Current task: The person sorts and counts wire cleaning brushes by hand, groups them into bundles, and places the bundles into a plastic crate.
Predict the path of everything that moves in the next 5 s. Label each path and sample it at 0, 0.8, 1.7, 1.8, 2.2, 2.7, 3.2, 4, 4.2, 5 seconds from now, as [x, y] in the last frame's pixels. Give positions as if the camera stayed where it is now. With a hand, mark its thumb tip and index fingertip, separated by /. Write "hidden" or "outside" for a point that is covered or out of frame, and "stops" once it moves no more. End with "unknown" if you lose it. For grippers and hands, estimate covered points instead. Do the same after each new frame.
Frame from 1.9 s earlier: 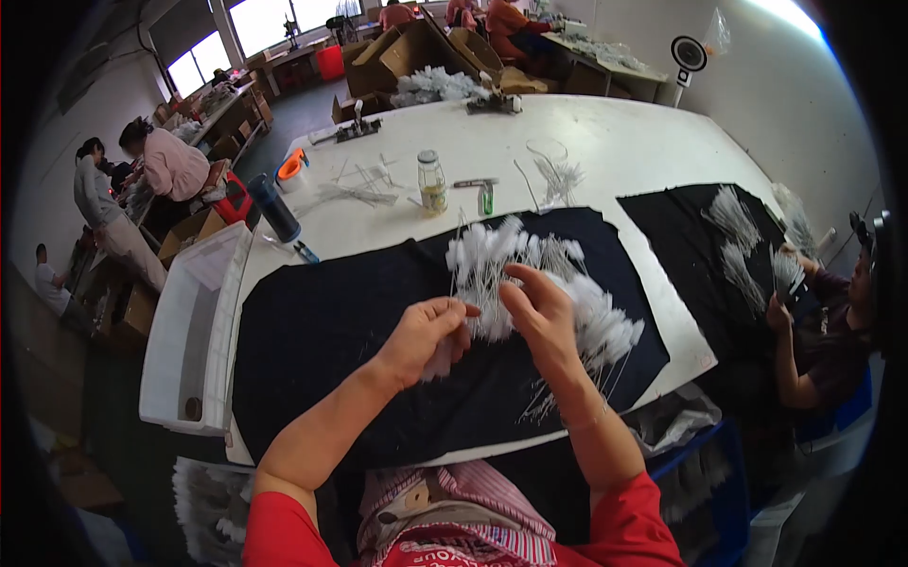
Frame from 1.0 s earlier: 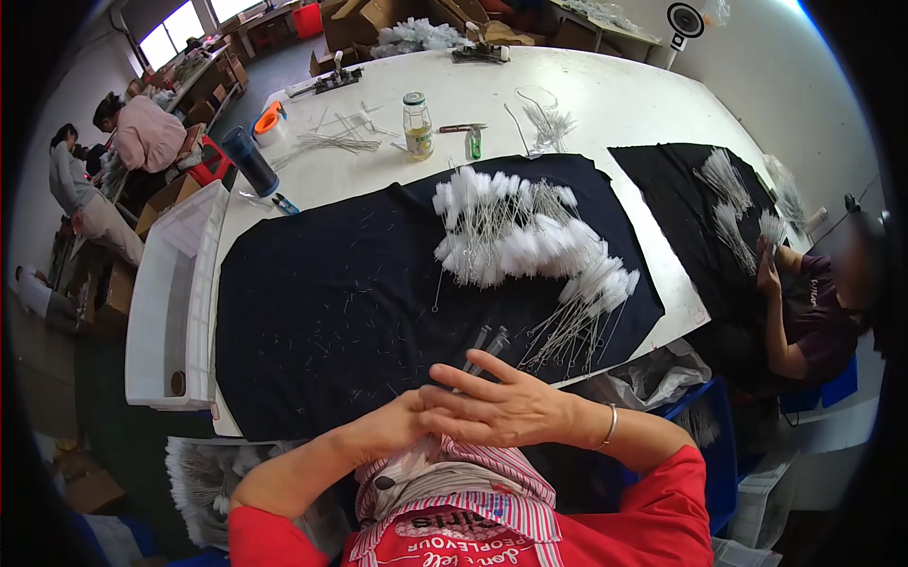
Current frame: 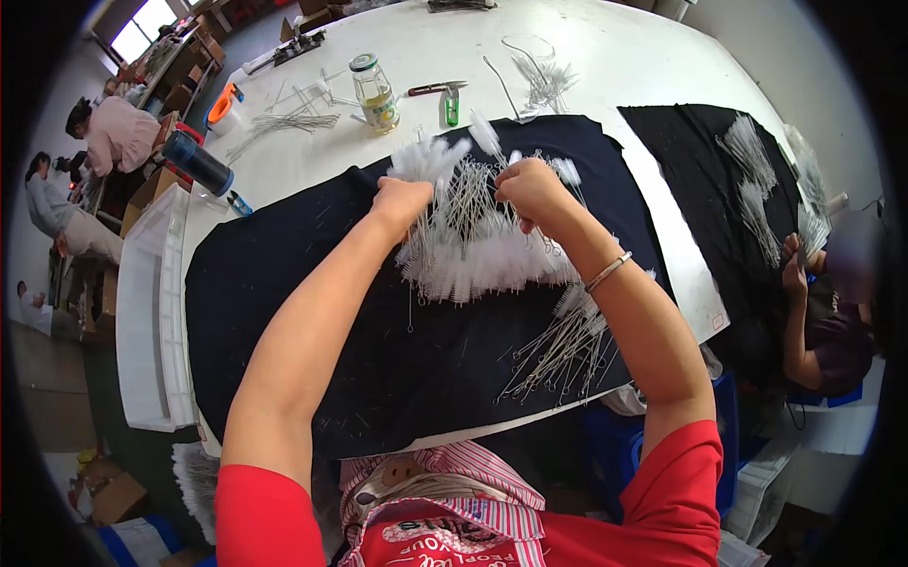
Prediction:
bundle of white wire brushes: [430, 173] [297, 221] [201, 353] [181, 364] [159, 406] [213, 419] [186, 406] [247, 423] [254, 425] [219, 485]
small bunch of white wire brushes: [491, 147] [394, 181] [311, 368] [301, 371] [217, 305] hidden hidden hidden hidden hidden
left hand: [432, 193]/[390, 190] [332, 227]/[328, 196] [233, 343]/[228, 320] [213, 353]/[205, 325] [176, 382]/[174, 374] [233, 381]/[249, 372] [236, 418]/[235, 399] [236, 405]/[221, 396] [218, 394]/[205, 387] [338, 537]/[330, 534]
right hand: [499, 194]/[496, 189] [413, 226]/[413, 232] [333, 351]/[319, 334] [319, 341]/[324, 340] [210, 337]/[241, 353] [243, 446]/[258, 393] [250, 435]/[266, 441] [163, 437]/[128, 411] [167, 409]/[150, 383] [234, 463]/[239, 476]

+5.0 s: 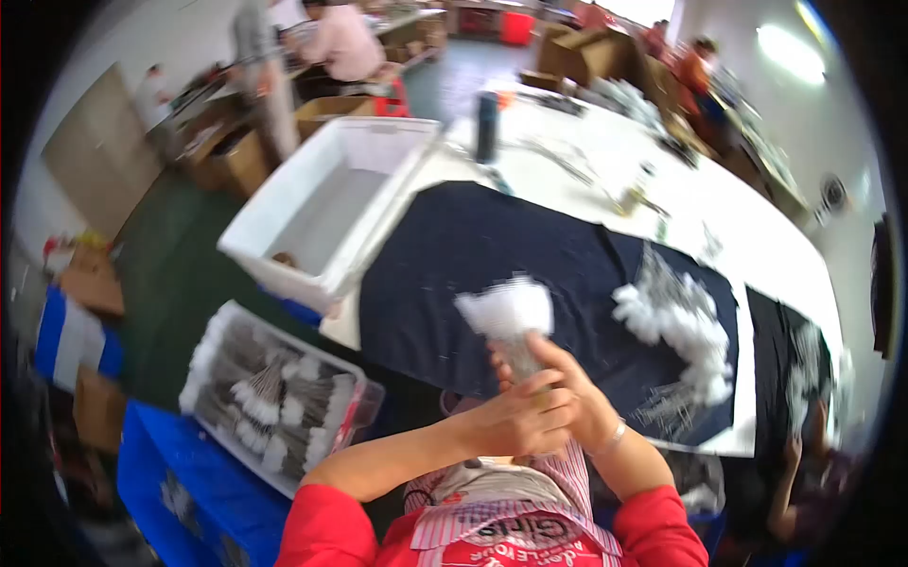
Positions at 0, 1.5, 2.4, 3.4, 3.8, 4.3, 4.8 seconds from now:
bundle of white wire brushes: [516, 337] [553, 335] [565, 320] [543, 320] [549, 327] [433, 252] [446, 252]
left hand: [552, 439]/[559, 430] [562, 399]/[540, 382] [572, 371]/[550, 366] [541, 358]/[539, 360] [549, 377]/[543, 389] [442, 282]/[407, 276] [654, 270]/[635, 269]
right hand: [535, 331]/[503, 349] [578, 353]/[564, 354] [597, 340]/[580, 333] [576, 335]/[549, 331] [567, 374]/[542, 367] [702, 308]/[707, 298] [675, 305]/[681, 300]

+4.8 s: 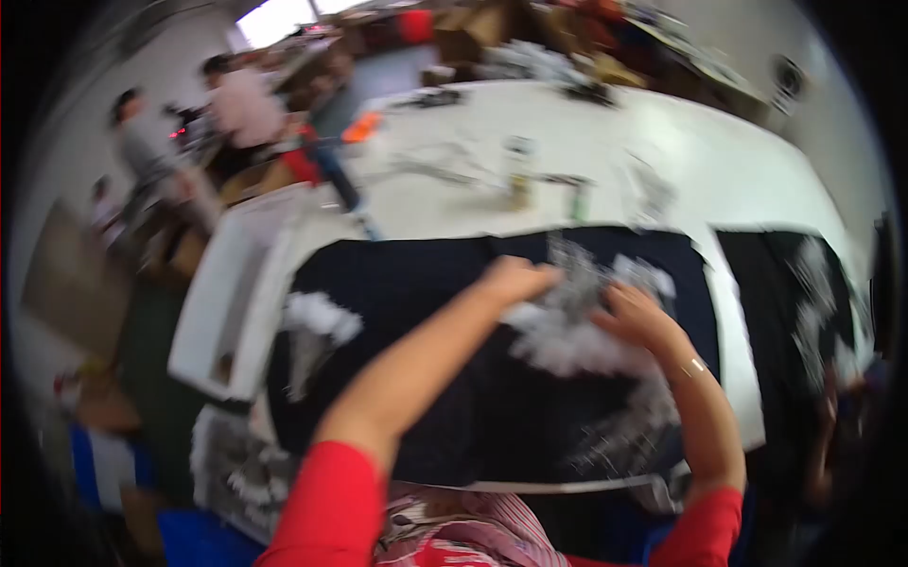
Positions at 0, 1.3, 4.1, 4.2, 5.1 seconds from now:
bundle of white wire brushes: [565, 312] [567, 329] [474, 398] [462, 384] [474, 379]
left hand: [554, 283]/[536, 283] [588, 289]/[585, 286] [465, 390]/[479, 370] [482, 387]/[498, 367] [476, 422]/[490, 394]
right hand: [596, 319]/[610, 304] [587, 326]/[583, 302] [379, 324]/[388, 318] [317, 305]/[329, 288] [308, 315]/[329, 273]

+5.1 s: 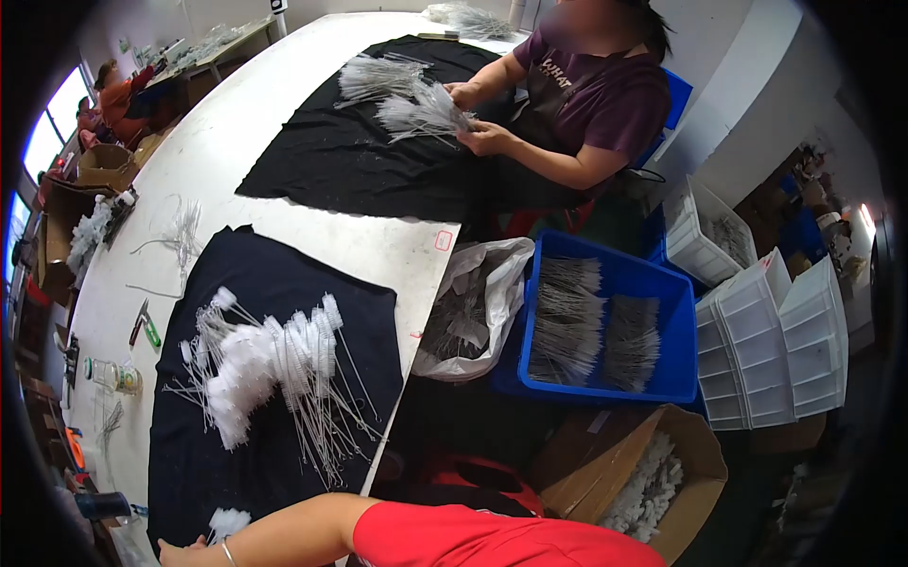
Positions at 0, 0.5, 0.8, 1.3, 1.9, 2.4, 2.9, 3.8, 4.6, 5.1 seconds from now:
bundle of white wire brushes: [227, 532] [221, 539] [218, 544] [210, 554] outside outside outside outside [224, 564] [216, 561]
single white wire brush: hidden hidden hidden hidden [192, 532] [218, 530] [220, 525] [300, 431] hidden hidden

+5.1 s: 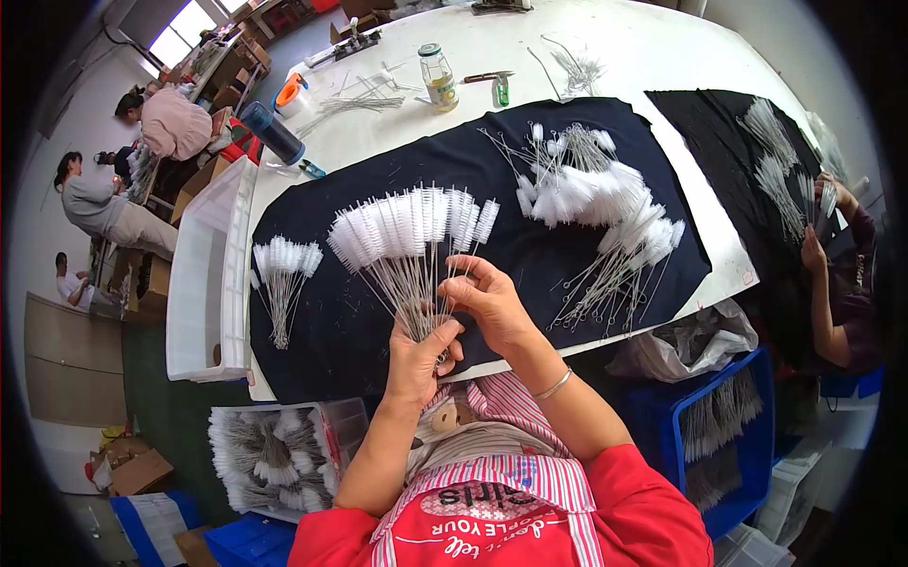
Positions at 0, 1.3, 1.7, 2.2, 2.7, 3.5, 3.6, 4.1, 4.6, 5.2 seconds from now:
bundle of white wire brushes: [411, 259] [429, 259] [418, 266] [419, 265] [414, 264] [395, 271] [394, 272] [363, 276] [388, 274] [417, 260]
left hand: [455, 324]/[436, 310] [475, 333]/[454, 318] [463, 331]/[431, 312] [460, 332]/[422, 313] [455, 330]/[417, 315] [433, 333]/[398, 320] [433, 333]/[397, 322] [412, 331]/[377, 325] [432, 321]/[399, 320] [436, 316]/[406, 303]
right hand: [448, 284]/[447, 265] [463, 292]/[460, 276] [445, 283]/[440, 277] [452, 276]/[433, 269] [450, 280]/[445, 274] [427, 278]/[416, 281] [430, 280]/[415, 283] [471, 249]/[477, 241] [425, 297]/[426, 290] [445, 287]/[449, 291]

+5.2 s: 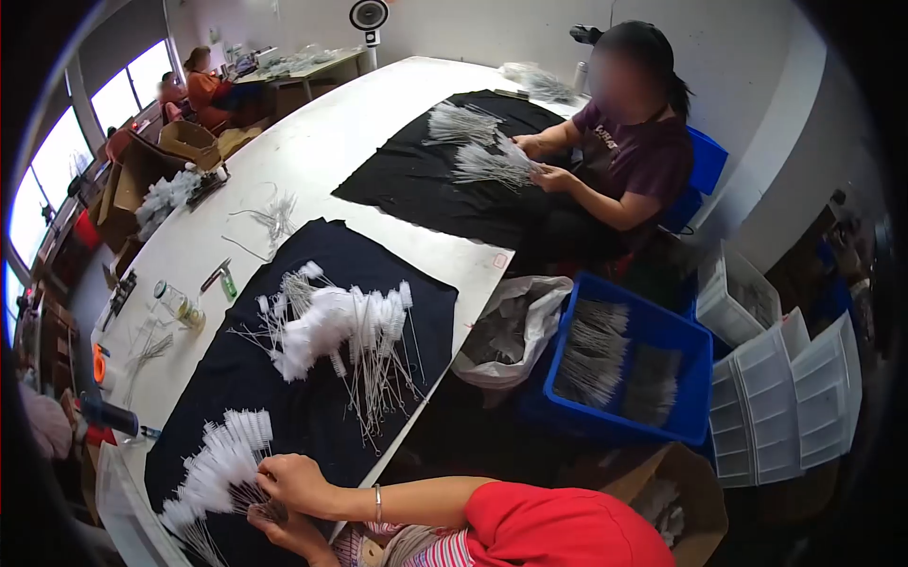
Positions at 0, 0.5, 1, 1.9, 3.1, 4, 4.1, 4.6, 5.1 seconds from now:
bundle of white wire brushes: [234, 468] [247, 472] [244, 466] [228, 478] [244, 478] [220, 497] [221, 496] [218, 502] [220, 494]
left hand: [280, 494]/[256, 499] [281, 498]/[261, 503] [297, 499]/[267, 494] [282, 505]/[261, 509] [285, 539]/[304, 514] [275, 513]/[265, 502] [278, 515]/[268, 505] [280, 522]/[270, 519] [283, 523]/[274, 516]
right hand: [257, 475]/[265, 475] [263, 475]/[270, 475] [263, 412]/[268, 418] [294, 445]/[299, 444] [264, 516]/[260, 514] [250, 474]/[249, 477] [250, 477]/[255, 479] [256, 451]/[256, 468] [250, 480]/[255, 486]

